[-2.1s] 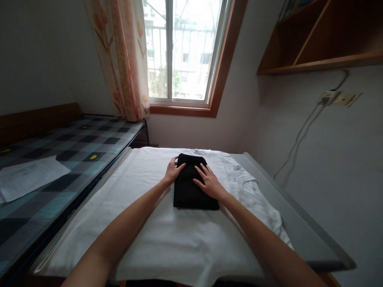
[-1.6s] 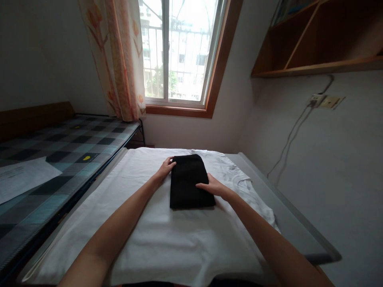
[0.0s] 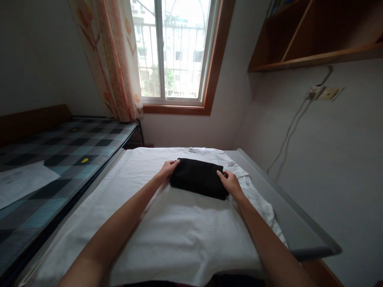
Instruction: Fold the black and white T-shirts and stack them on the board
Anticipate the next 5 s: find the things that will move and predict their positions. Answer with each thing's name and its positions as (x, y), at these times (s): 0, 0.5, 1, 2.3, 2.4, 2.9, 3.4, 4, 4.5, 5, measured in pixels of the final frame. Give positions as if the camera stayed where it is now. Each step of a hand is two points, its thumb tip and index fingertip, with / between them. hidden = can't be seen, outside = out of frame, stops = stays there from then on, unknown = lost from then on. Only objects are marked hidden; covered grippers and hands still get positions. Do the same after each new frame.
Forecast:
left hand: (182, 160)/(180, 167) (185, 157)/(180, 160) (182, 155)/(179, 159) (196, 167)/(191, 159) (194, 166)/(188, 158) (192, 166)/(187, 158) (207, 178)/(206, 168) (213, 200)/(215, 176) (214, 196)/(219, 188) (215, 186)/(215, 180)
right hand: (217, 171)/(220, 177) (218, 165)/(219, 170) (220, 168)/(221, 170) (205, 172)/(207, 164) (207, 172)/(209, 165) (211, 172)/(209, 165) unknown

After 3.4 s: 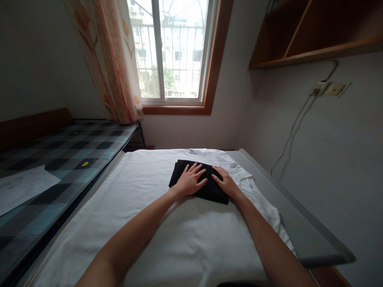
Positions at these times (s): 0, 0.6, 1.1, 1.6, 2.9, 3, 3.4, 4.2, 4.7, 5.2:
folded black T-shirt: (200, 180) (199, 179) (199, 179) (200, 175) (202, 179) (202, 179) (200, 179) (191, 181) (209, 161) (249, 160)
left hand: (208, 181)/(207, 171) (215, 204)/(216, 178) (216, 200)/(221, 191) (217, 190)/(217, 183) unknown

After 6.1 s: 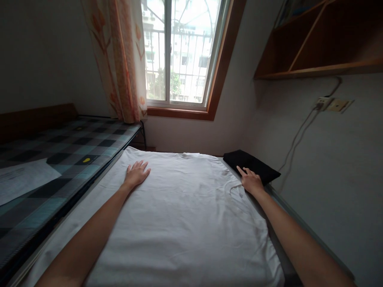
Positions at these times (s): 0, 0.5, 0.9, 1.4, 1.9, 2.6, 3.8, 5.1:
left hand: (149, 169)/(147, 163) (149, 171)/(148, 166) (158, 179)/(155, 171) (161, 172)/(159, 165) stops
right hand: (244, 175)/(238, 167) (208, 184)/(209, 176) (210, 180)/(208, 173) (210, 175)/(209, 168) (212, 177)/(211, 170) (212, 177)/(211, 171) unknown

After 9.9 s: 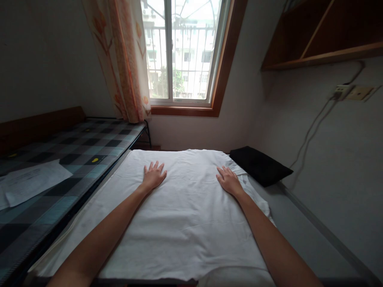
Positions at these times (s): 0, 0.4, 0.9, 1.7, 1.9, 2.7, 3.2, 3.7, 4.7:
white T-shirt: (180, 203) (180, 203) (179, 204) (179, 191) (180, 186) (182, 186) (182, 179) stops
left hand: (166, 171)/(164, 164) (166, 171)/(163, 164) (161, 184)/(160, 174) (154, 181)/(151, 170) (155, 177)/(152, 167) (151, 189)/(151, 178) (153, 177)/(151, 168) (150, 178)/(150, 170) (153, 179)/(155, 172)

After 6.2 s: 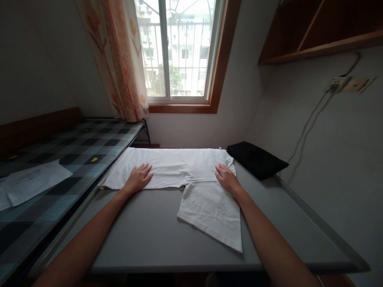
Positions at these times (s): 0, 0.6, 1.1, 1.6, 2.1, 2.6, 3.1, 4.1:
white T-shirt: (181, 171) (181, 170) (180, 170) (179, 168) (173, 167) (172, 167) stops
left hand: (152, 174)/(153, 167) (152, 174)/(153, 167) (169, 188)/(174, 177) (186, 201)/(196, 203) (193, 162)/(190, 167) (186, 166)/(189, 166) (186, 166)/(186, 159) (187, 169)/(187, 162)
right hand: (216, 173)/(215, 167) (218, 172)/(215, 167) (230, 171)/(225, 169) (232, 171)/(226, 169) (231, 170)/(226, 169) (224, 168)/(224, 163) (218, 169)/(216, 170) (208, 155)/(206, 154)

